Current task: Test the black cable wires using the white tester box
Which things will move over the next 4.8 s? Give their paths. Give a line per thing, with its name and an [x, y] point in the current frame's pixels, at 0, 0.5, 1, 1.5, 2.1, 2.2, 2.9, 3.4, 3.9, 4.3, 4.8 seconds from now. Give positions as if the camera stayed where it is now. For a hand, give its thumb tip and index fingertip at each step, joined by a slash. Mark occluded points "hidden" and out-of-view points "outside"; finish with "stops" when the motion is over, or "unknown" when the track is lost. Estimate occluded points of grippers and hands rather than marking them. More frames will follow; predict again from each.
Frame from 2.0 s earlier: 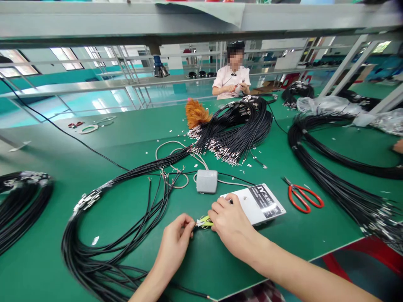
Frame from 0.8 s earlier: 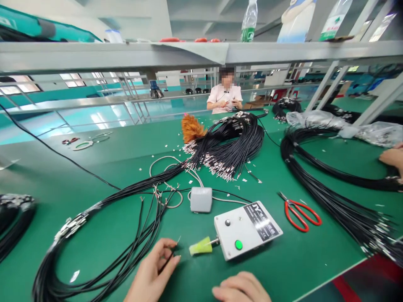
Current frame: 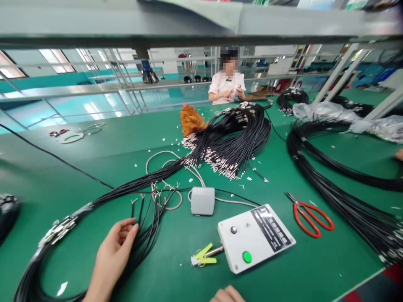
black cable with stripped end: [136, 228] [146, 281] stops
left hand: [142, 223]/[137, 220] outside outside outside outside outside outside [189, 263]/[187, 276] [190, 259]/[190, 271] [191, 258]/[190, 272] [188, 261]/[188, 272]

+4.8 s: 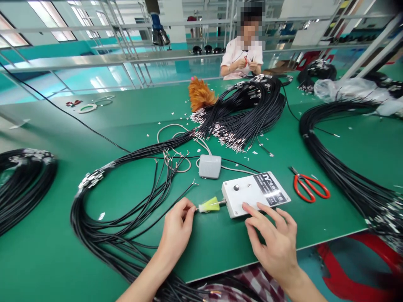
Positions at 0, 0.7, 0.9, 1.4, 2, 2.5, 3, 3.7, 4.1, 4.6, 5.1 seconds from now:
black cable with stripped end: [148, 247] [138, 227] [144, 186] hidden hidden hidden hidden hidden hidden hidden hidden
black cable with stripped end: hidden hidden hidden [197, 258] [151, 250] [150, 252] [150, 252] [152, 253] [153, 254] [150, 255] [144, 249]
left hand: [195, 207]/[195, 214] [183, 195]/[180, 196] [146, 162]/[146, 166] [195, 233]/[199, 236] [210, 244]/[212, 257] [210, 244]/[211, 257] [210, 242]/[209, 254] [208, 233]/[207, 237] [203, 229]/[204, 239] [201, 231]/[205, 245] [193, 220]/[195, 229]
right hand: [250, 219]/[246, 223] [236, 239]/[226, 239] [237, 238]/[227, 239] [236, 238]/[227, 238] [223, 236]/[217, 243] [212, 241]/[212, 243] [210, 236]/[211, 240] [211, 235]/[212, 246] [217, 234]/[213, 224] [214, 231]/[219, 241] [210, 214]/[213, 219]

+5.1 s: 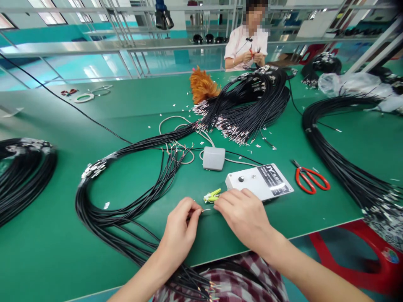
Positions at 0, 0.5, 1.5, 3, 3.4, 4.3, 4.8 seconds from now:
black cable with stripped end: [151, 236] [147, 231] [141, 227] hidden hidden hidden hidden
black cable with stripped end: hidden hidden hidden hidden [179, 236] [142, 231] [147, 235]
left hand: [199, 209]/[201, 218] [198, 198]/[200, 205] [199, 196]/[199, 204] unknown
right hand: [215, 204]/[217, 208] [218, 195]/[221, 199] [262, 212]/[254, 214] unknown

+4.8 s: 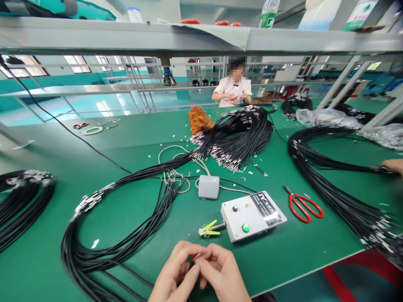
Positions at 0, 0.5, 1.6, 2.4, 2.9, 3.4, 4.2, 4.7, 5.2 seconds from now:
black cable with stripped end: [139, 278] [145, 272] [149, 255] [149, 253] [139, 244] [144, 211] hidden hidden hidden
black cable with stripped end: hidden hidden hidden hidden hidden hidden [126, 287] [143, 272] [138, 279]
right hand: [196, 256]/[199, 265] [206, 259]/[203, 268] [213, 223]/[215, 232] [259, 242]/[249, 244] [253, 252]/[245, 256] [237, 266]/[227, 268] [234, 268]/[226, 268] [231, 266]/[224, 264] [209, 250]/[208, 258]

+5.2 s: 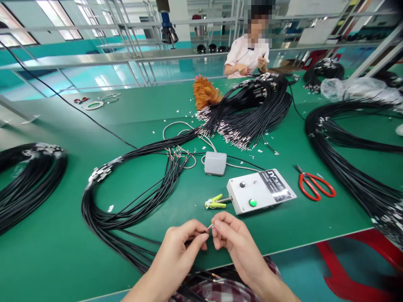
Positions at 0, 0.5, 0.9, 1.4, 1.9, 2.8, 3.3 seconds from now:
black cable with stripped end: [148, 240] [147, 239] [148, 240] [150, 248] [149, 248] [156, 236] [198, 204]
left hand: [208, 233]/[211, 244] [208, 229]/[205, 225] [208, 229]/[209, 224] [204, 227]/[207, 236] [204, 220]/[203, 232] [204, 201]/[201, 211] [205, 202]/[201, 210]
right hand: [215, 220]/[213, 226] [213, 221]/[210, 228] [202, 224]/[206, 233] [209, 227]/[210, 235] [209, 223]/[215, 229] [217, 202]/[219, 204] [259, 201]/[255, 198]

